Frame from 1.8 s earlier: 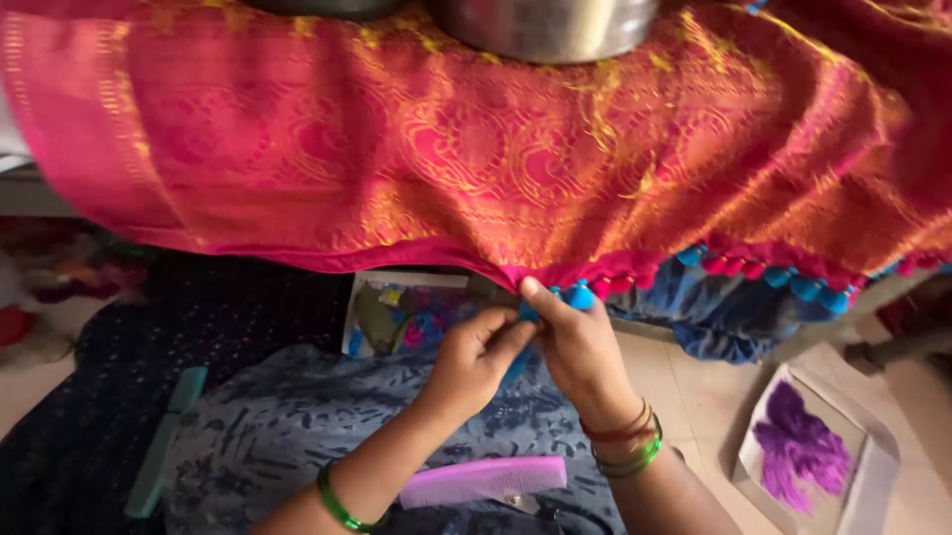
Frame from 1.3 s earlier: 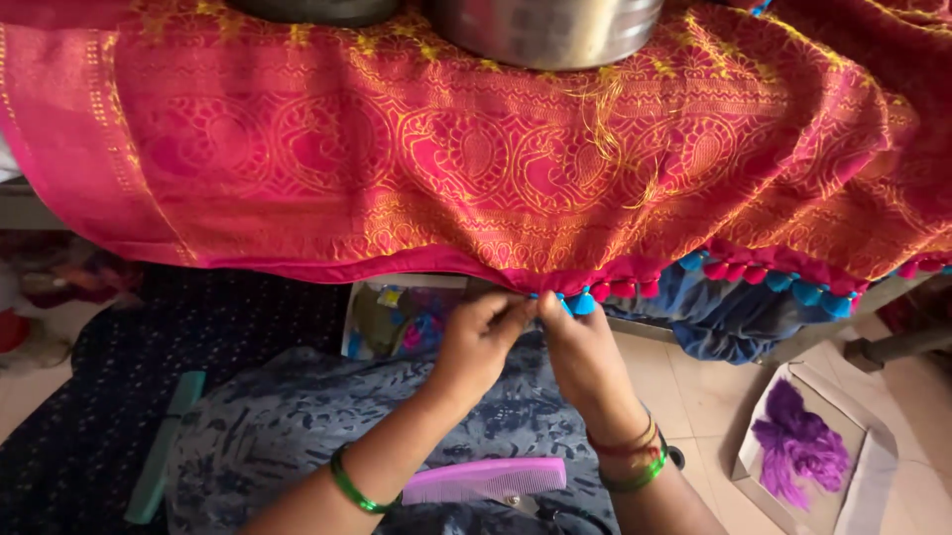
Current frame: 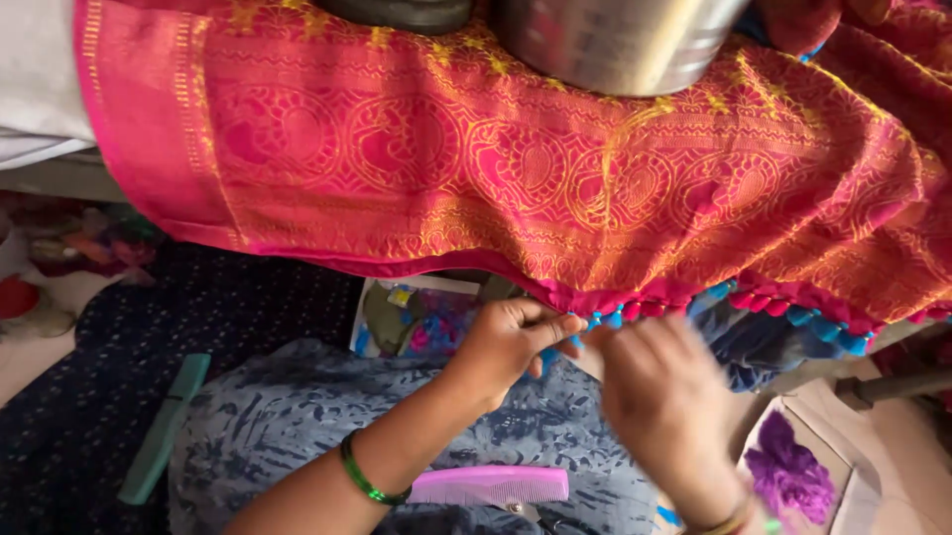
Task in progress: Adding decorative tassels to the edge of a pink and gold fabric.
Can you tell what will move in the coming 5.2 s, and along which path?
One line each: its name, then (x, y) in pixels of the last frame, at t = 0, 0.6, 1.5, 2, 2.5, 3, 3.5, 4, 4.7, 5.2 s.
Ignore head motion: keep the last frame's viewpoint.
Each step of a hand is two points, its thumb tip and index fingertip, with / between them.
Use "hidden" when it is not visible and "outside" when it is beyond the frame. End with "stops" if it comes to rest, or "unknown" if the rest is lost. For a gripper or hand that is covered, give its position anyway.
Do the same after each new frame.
blue thread bundle: (556, 351) (552, 330) (560, 340) (535, 385) (555, 315) (541, 354) (523, 330) (527, 367) (543, 336) (559, 348)
left hand: (575, 326)/(579, 330) (542, 300)/(555, 302) (565, 317)/(569, 326) (574, 336)/(566, 337) (550, 312)/(556, 301) (564, 320)/(564, 318) (553, 323)/(541, 315) (545, 331)/(552, 328) (562, 329)/(556, 322) (547, 326)/(534, 309)
right hand: (608, 345)/(608, 348) (744, 394)/(733, 399) (605, 392)/(604, 349) (602, 323)/(586, 309) (550, 302)/(548, 292) (568, 312)/(572, 286) (557, 317)/(549, 304) (578, 337)/(582, 325) (584, 316)/(589, 300) (572, 313)/(568, 318)

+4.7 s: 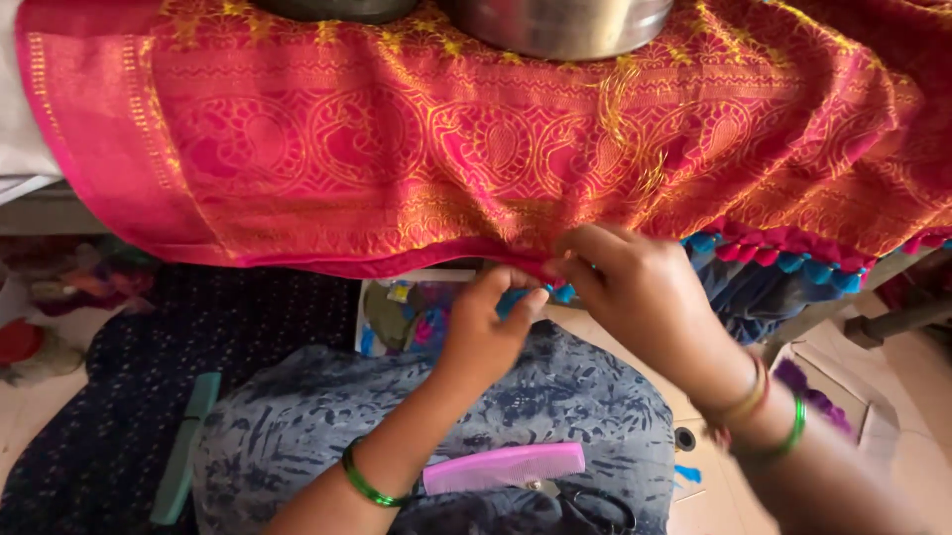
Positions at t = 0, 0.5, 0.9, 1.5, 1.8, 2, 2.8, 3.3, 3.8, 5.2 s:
blue thread bundle: (515, 302) (532, 312) (505, 317) (535, 285) (534, 287) (516, 329) (536, 288) (525, 321) stops
left hand: (538, 295)/(531, 288) (522, 293)/(508, 279) (523, 291)/(512, 283) (540, 302)/(535, 292) (527, 297)/(522, 291) (526, 294)/(523, 294) (544, 325)/(539, 315) (514, 298)/(523, 274) (505, 275)/(494, 277) (522, 285)/(510, 282)
right hand: (553, 277)/(556, 260) (546, 278)/(544, 283) (542, 281)/(542, 279) (559, 300)/(558, 291) (548, 285)/(541, 267) (541, 297)/(527, 273) (560, 280)/(570, 274) (561, 288)/(563, 285) (579, 295)/(553, 281) (574, 289)/(570, 285)

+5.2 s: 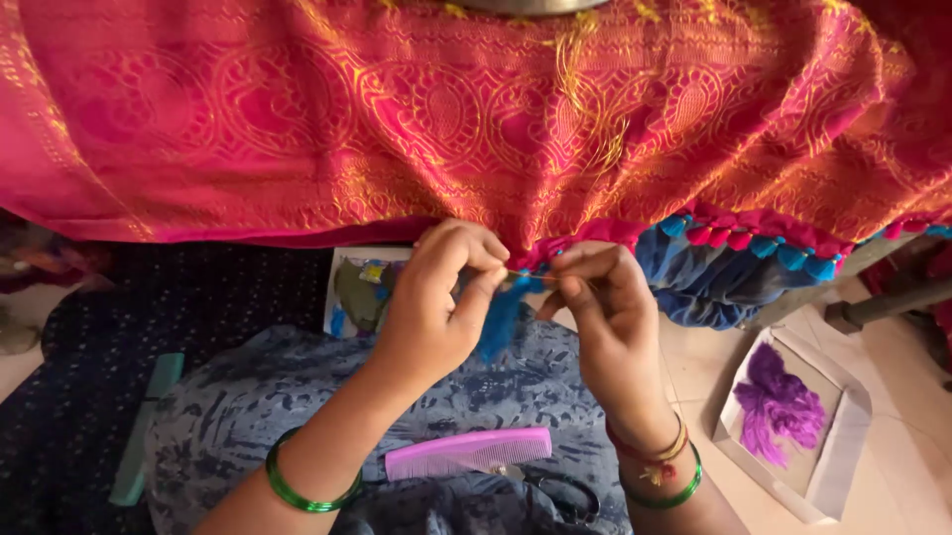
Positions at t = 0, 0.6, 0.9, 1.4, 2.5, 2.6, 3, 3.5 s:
black-handled scissors: (521, 474) (521, 474) (521, 474) hidden (641, 352) (627, 336) (590, 297) (544, 432)
blue thread bundle: (503, 315) (517, 294) (488, 299) (493, 292) (499, 283) (495, 286) (500, 290) (407, 404)
left hand: (506, 273)/(493, 269) (506, 308)/(507, 301) (478, 261)/(476, 246) (490, 258)/(486, 259) (505, 262)/(515, 261) (503, 263)/(513, 263) (507, 264)/(519, 268) (415, 379)/(429, 391)
right hand: (561, 279)/(558, 275) (530, 333)/(522, 328) (580, 523)/(564, 498) unknown

